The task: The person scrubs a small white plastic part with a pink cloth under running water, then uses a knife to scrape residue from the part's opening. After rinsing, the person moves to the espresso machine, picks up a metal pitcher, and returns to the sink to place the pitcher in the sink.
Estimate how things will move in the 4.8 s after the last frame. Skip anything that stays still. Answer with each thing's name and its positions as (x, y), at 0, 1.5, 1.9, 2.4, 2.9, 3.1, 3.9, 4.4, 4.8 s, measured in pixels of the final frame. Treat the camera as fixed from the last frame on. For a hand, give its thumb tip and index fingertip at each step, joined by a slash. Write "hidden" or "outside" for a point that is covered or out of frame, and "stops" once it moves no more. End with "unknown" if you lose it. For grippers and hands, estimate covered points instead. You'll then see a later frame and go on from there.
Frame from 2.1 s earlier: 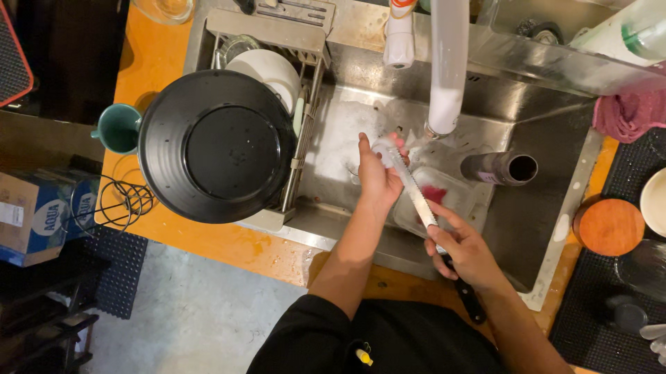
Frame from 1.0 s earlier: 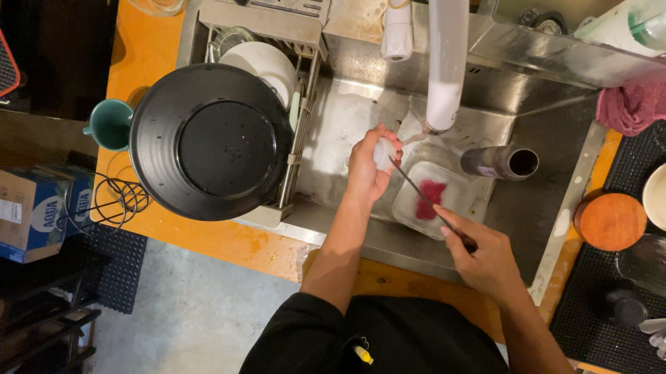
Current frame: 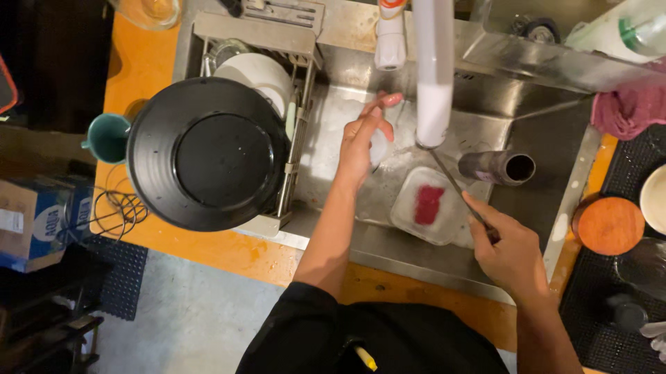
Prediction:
small white plastic part: (378, 146) hidden (403, 146) (398, 153) (425, 123) (411, 150) (406, 162) (395, 147) (398, 149)
black-handled knife: (466, 199) (315, 19) stops
pink scrubbing cloth: (428, 204) (428, 204) (421, 204) (423, 202) (456, 153) (413, 145) (411, 181) (449, 164) (405, 156)
left hand: (372, 110)/(386, 139) (386, 131)/(400, 133) (424, 151)/(404, 131) (419, 159)/(402, 140) (441, 131)/(432, 105) (412, 155)/(408, 124) (402, 158)/(405, 135) (389, 121)/(395, 120) (387, 122)/(412, 125)
right hand: (470, 222)/(469, 193) (388, 139)/(383, 143) (418, 207)/(424, 190) (414, 200)/(422, 186) (481, 139)/(462, 115) (413, 157)/(416, 134) (411, 164)/(415, 152) (474, 152)/(450, 141) (396, 164)/(413, 128)

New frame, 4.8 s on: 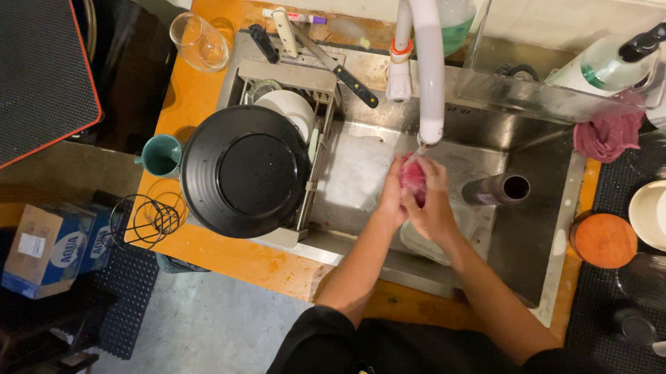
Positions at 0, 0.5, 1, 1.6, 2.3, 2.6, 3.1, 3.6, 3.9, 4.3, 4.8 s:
small white plastic part: (406, 179) (410, 182) (395, 168) (397, 166) (400, 172) (405, 165) (398, 174) (404, 170) (396, 167) (390, 196) (397, 202)
pink scrubbing cloth: (414, 177) (443, 192) (444, 236) (442, 238) (440, 239) (440, 239) (440, 241) (442, 235) (447, 231) (431, 219) (464, 220)
left hand: (396, 155)/(419, 158) (397, 159)/(424, 164) (382, 149)/(411, 150) (386, 154)/(409, 151) (416, 176)/(398, 155) (422, 173)/(409, 149) (384, 154)/(408, 164) (424, 177)/(403, 159) (415, 173)/(396, 156) (399, 203)/(387, 186) (406, 210)/(396, 192)
right hand: (405, 190)/(419, 157) (445, 193)/(448, 180) (446, 235)/(444, 229) (440, 235)/(439, 232) (435, 233)/(437, 235) (435, 234)/(437, 234) (434, 233)/(435, 236) (440, 233)/(443, 224) (447, 222)/(441, 213) (416, 241)/(419, 203) (450, 230)/(453, 204)

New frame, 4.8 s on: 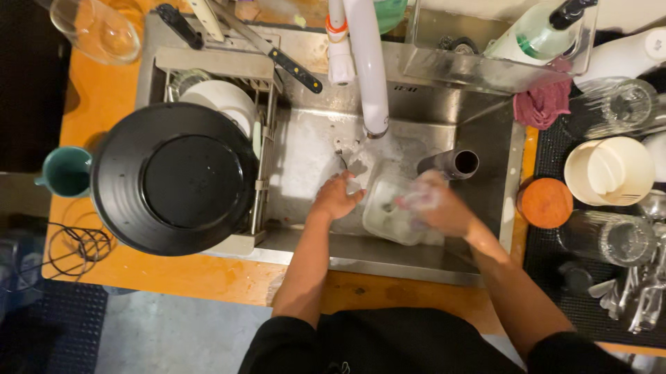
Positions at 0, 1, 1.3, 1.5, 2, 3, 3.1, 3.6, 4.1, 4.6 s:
small white plastic part: (354, 186) (356, 188) (356, 186) (356, 186) (359, 164) (342, 158) (343, 157) (347, 159) (354, 156) (356, 157)
pink scrubbing cloth: (418, 197) (508, 145) (508, 145) (509, 146) (397, 196) (389, 213) stops
left hand: (364, 193)/(351, 176) (366, 194)/(352, 179) (366, 193)/(352, 178) (366, 193)/(352, 178) (373, 173)/(356, 148) (333, 146)/(349, 146) (334, 141)/(349, 147) (352, 151)/(353, 140) (376, 162)/(355, 137) (377, 162)/(360, 144)
right hand: (407, 208)/(407, 182) (510, 118)/(493, 148) (507, 114)/(496, 139) (511, 119)/(502, 147) (391, 205)/(395, 190) (349, 141)/(344, 147) (346, 135)/(339, 137) (338, 139)/(341, 147) (342, 117)/(338, 121) (359, 148)/(378, 150)

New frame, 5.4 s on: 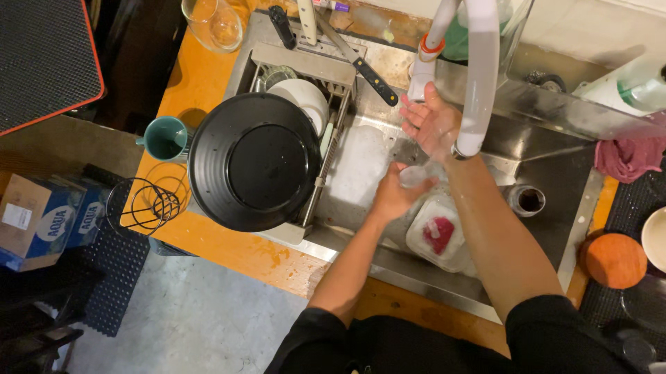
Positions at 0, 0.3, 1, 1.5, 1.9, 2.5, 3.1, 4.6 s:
small white plastic part: (414, 177) (404, 192) (419, 160) (412, 172) (411, 178) (405, 176) (405, 169) (413, 173)
left hand: (434, 180)/(414, 168) (403, 167)/(416, 197) (405, 114)/(396, 98) (402, 83)/(434, 97) (397, 163)/(414, 154) (388, 159)/(405, 159) (393, 143)/(411, 144) (421, 175)/(415, 159)
right hand: (429, 80)/(413, 85) (404, 200)/(402, 162) (403, 172)/(424, 140) (431, 164)/(405, 165) (428, 164)/(403, 173) (405, 187)/(404, 158) (410, 146)/(412, 161) (419, 106)/(445, 88)

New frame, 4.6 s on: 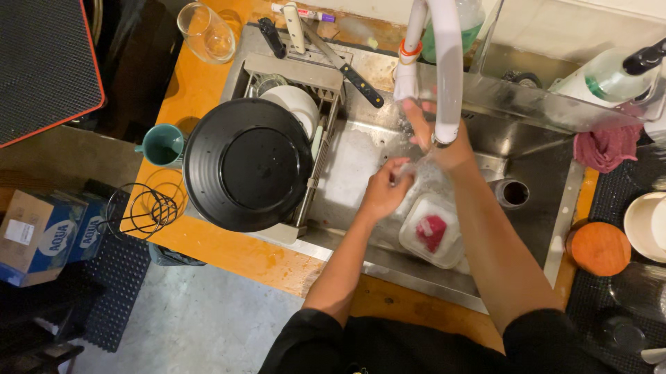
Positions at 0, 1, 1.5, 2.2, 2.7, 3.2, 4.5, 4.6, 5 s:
small white plastic part: (404, 175) (395, 208) (442, 221) (593, 341) (614, 361) hidden hidden hidden hidden
left hand: (411, 176)/(406, 161) (386, 207)/(389, 195) (374, 199)/(380, 195) (387, 243)/(387, 233) (496, 354)/(500, 350) outside outside outside outside
right hand: (405, 109)/(430, 91) (393, 237)/(405, 193) (442, 255)/(452, 210) (567, 321)/(610, 339) outside outside outside outside outside

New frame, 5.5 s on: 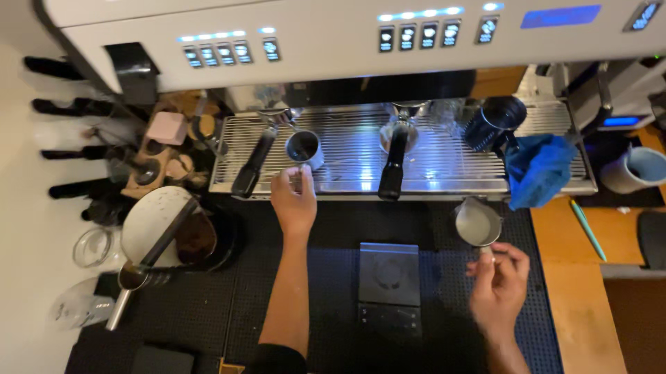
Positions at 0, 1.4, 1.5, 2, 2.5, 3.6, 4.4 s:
steel pitcher with spout: (478, 222) (456, 248) stops
small steel cup with handle: (304, 150) (371, 202) (379, 204) (407, 213) (403, 210) (438, 217) (497, 116)
small espresso shot cup: (398, 136) (475, 157) (515, 142) (545, 92) (541, 108) (420, 137) (420, 137)
black pitcher: (493, 124) (493, 124) (493, 124) (493, 124) (493, 124) (496, 121) (505, 144)
left hand: (308, 169)/(299, 170) (364, 228)/(363, 230) (372, 230)/(370, 232) (396, 240)/(393, 242) (396, 238)/(393, 241) (429, 250)/(422, 249) (486, 171)/(488, 156)
right hand: (486, 255)/(478, 261) (493, 180)/(493, 177) (532, 172)/(537, 168) (542, 125)/(545, 116) (550, 143)/(562, 134) (495, 148)/(504, 149) (494, 176)/(490, 182)

